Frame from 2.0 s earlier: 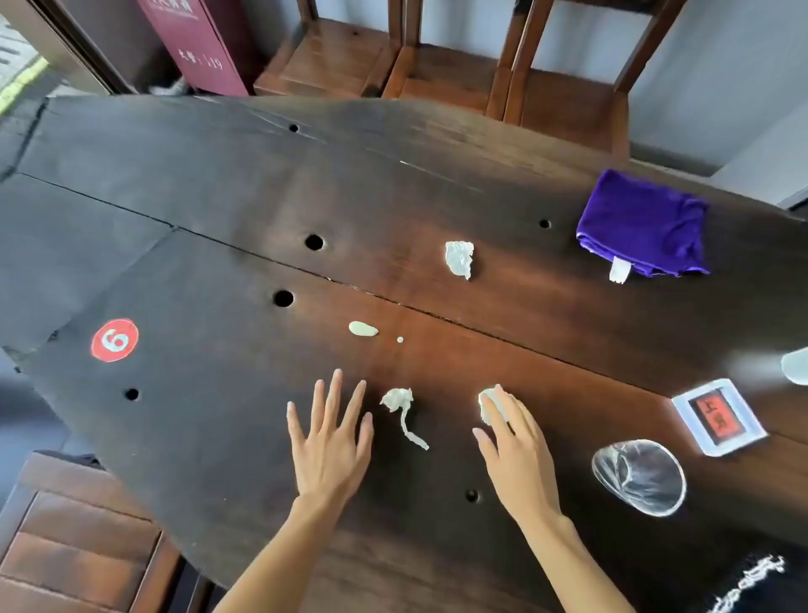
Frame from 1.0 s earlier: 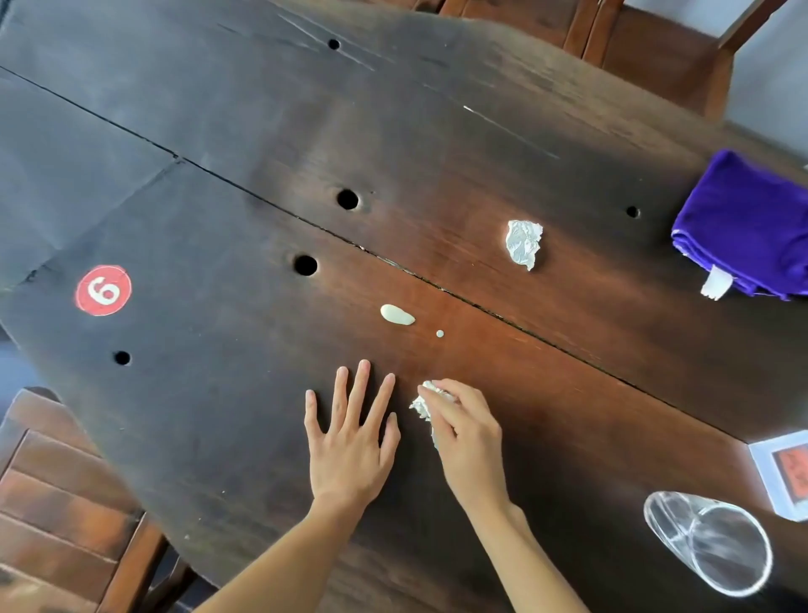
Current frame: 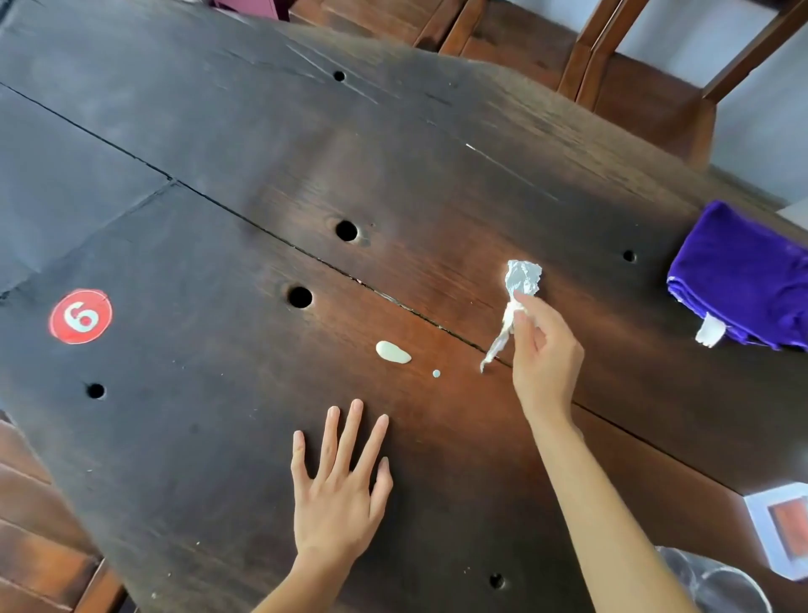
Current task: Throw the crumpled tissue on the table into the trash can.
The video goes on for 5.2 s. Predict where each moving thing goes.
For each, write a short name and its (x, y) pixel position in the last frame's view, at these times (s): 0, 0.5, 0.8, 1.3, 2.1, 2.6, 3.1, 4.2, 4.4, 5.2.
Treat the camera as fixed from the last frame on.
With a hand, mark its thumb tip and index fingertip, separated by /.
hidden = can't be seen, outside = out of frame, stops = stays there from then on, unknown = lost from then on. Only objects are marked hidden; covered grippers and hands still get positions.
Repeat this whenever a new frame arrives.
crumpled white tissue wad: (523, 277) (520, 281) (522, 274) (543, 291) outside outside outside hidden hidden hidden
left hand: (379, 463)/(375, 419) (377, 465)/(372, 421) (378, 454)/(372, 416) (376, 462)/(372, 422) (458, 500)/(467, 406) unknown
right hand: (524, 317)/(517, 296) (507, 282)/(523, 259) (508, 274)/(523, 255) (534, 291)/(541, 273) outside unknown

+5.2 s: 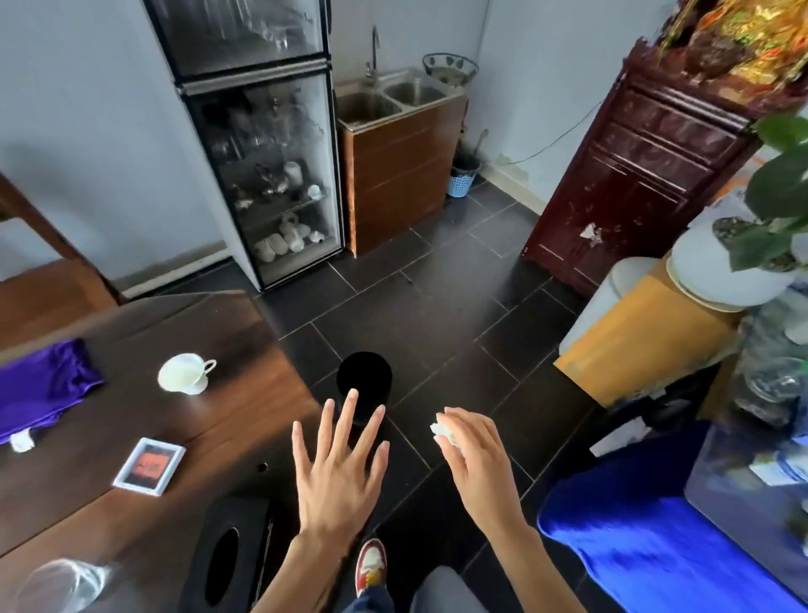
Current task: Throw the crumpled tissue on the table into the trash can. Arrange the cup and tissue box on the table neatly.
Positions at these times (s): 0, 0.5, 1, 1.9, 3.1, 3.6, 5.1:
crumpled white tissue wad: (442, 431) (430, 329) (403, 299) (381, 357) (370, 366) (370, 366) hidden
left hand: (380, 448)/(373, 410) (385, 359)/(371, 332) (373, 324)/(355, 307) (359, 374)/(347, 365) (351, 384)/(340, 377) (360, 353)/(348, 344) (397, 278)/(373, 257)
right hand: (441, 444)/(441, 420) (432, 331)/(423, 322) (405, 300)/(397, 296) (381, 362)/(375, 355) (370, 369)/(369, 359) (384, 348)/(383, 334) (422, 258)/(408, 233)

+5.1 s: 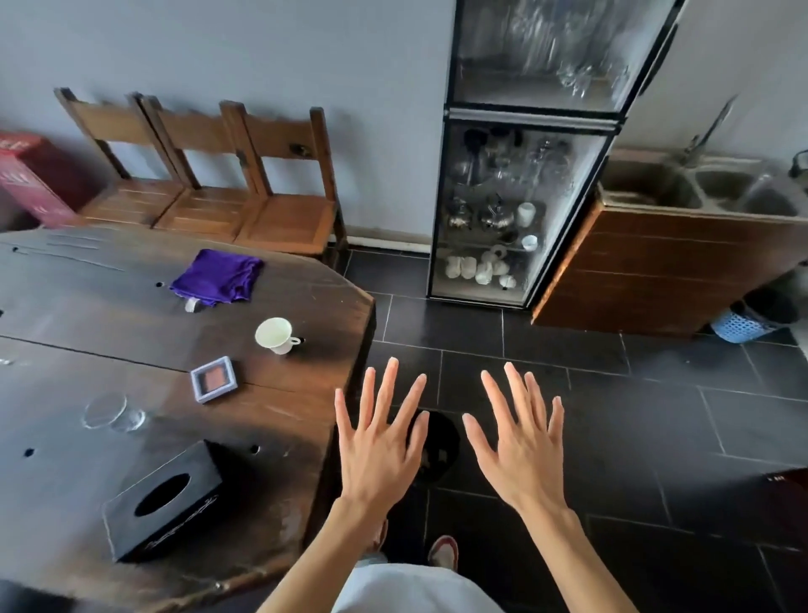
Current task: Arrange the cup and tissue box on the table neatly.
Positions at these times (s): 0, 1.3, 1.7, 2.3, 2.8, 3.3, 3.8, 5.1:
left hand: (419, 417)/(415, 376) outside outside outside (28, 398)/(36, 370) (113, 373)/(127, 355) (131, 379)/(144, 360) (128, 377)/(143, 360)
right hand: (470, 418)/(488, 376) outside/(57, 541) outside/(1, 503) (1, 420)/(29, 379) (53, 381)/(84, 351) (135, 365)/(160, 348) (159, 372)/(184, 356) (259, 350)/(289, 325)

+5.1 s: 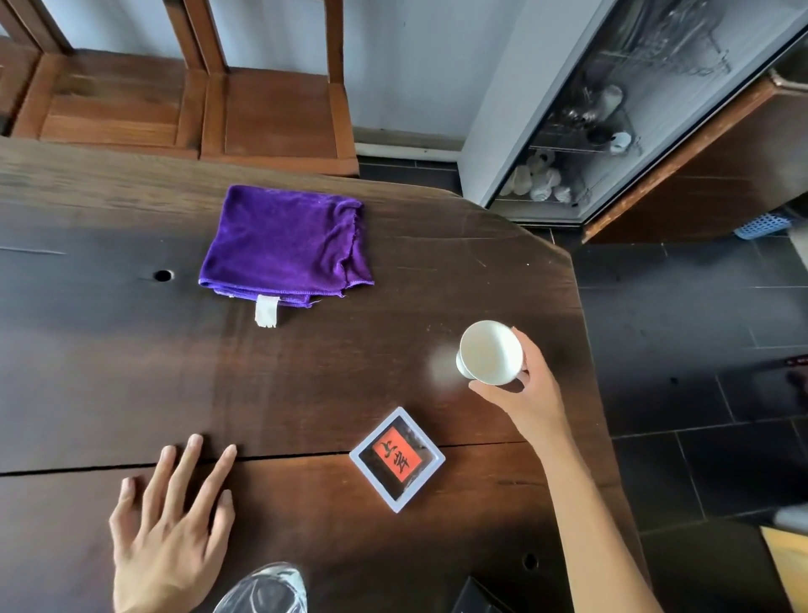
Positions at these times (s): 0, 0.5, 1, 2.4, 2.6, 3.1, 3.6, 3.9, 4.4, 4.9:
white ceramic cup: (490, 353) (479, 348) (486, 334) (502, 336) stops
clear drinking glass: (265, 593) (265, 593) (265, 593) (265, 593) (265, 593) (265, 593) (265, 593) (266, 612) (361, 543) (518, 494)
right hand: (470, 386)/(506, 329) (456, 379)/(495, 326) (473, 368)/(493, 308) (488, 370)/(515, 299) (502, 364)/(532, 290) (375, 578)/(402, 436) outside/(274, 561) outside/(270, 564) (316, 612)/(370, 505) (476, 536)/(531, 470)

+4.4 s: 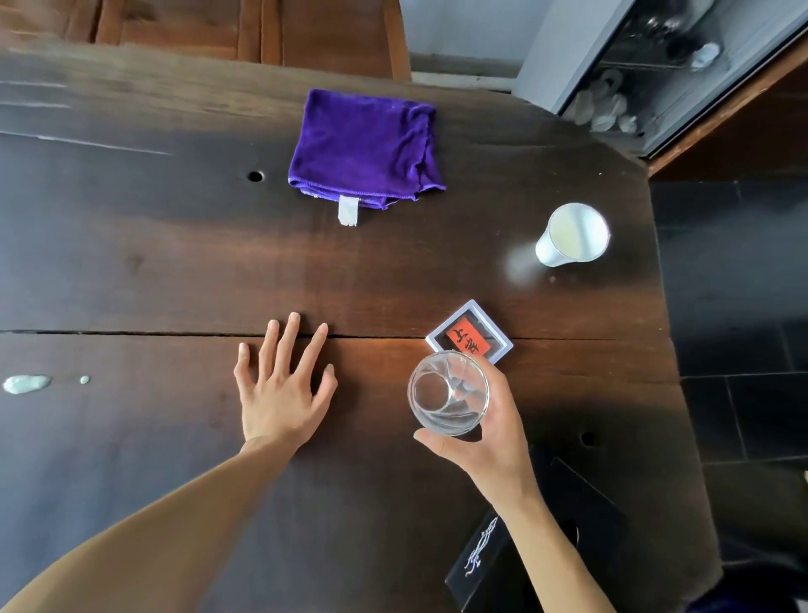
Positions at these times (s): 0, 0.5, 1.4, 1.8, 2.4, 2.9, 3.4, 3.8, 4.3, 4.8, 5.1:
clear drinking glass: (448, 393) (585, 369) (605, 382) (599, 380) (606, 394) stops
small square box with red label: (470, 336) (470, 336) (470, 336) (470, 336) (470, 336) (470, 336) (466, 339) (463, 339) (448, 308) (420, 253) (415, 249)
right hand: (418, 432)/(457, 362) (548, 397)/(603, 345) (573, 406)/(621, 361) (569, 403)/(613, 359) (569, 422)/(622, 372) (563, 406)/(603, 327) (435, 371)/(484, 307) (437, 364)/(483, 307) (441, 340)/(456, 271) (424, 288)/(421, 216) (414, 286)/(421, 213)

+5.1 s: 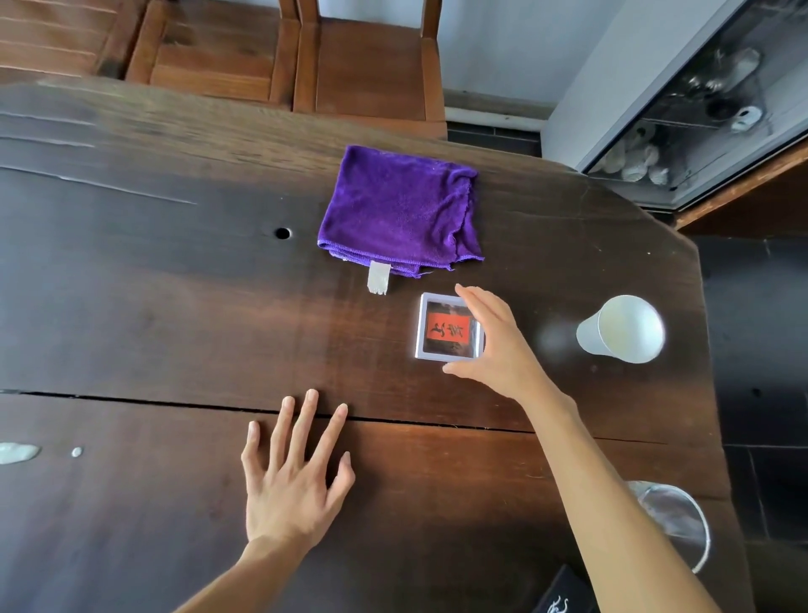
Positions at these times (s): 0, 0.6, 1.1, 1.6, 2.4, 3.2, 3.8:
left hand: (338, 458)/(333, 408) (338, 459)/(333, 409) (339, 459)/(333, 409) (338, 458)/(333, 409) (339, 454)/(337, 405) outside/(342, 547) outside
right hand: (444, 369)/(458, 289) (449, 356)/(477, 286) (448, 355)/(477, 286) (447, 354)/(479, 282) (492, 360)/(517, 332) outside/(624, 553) outside

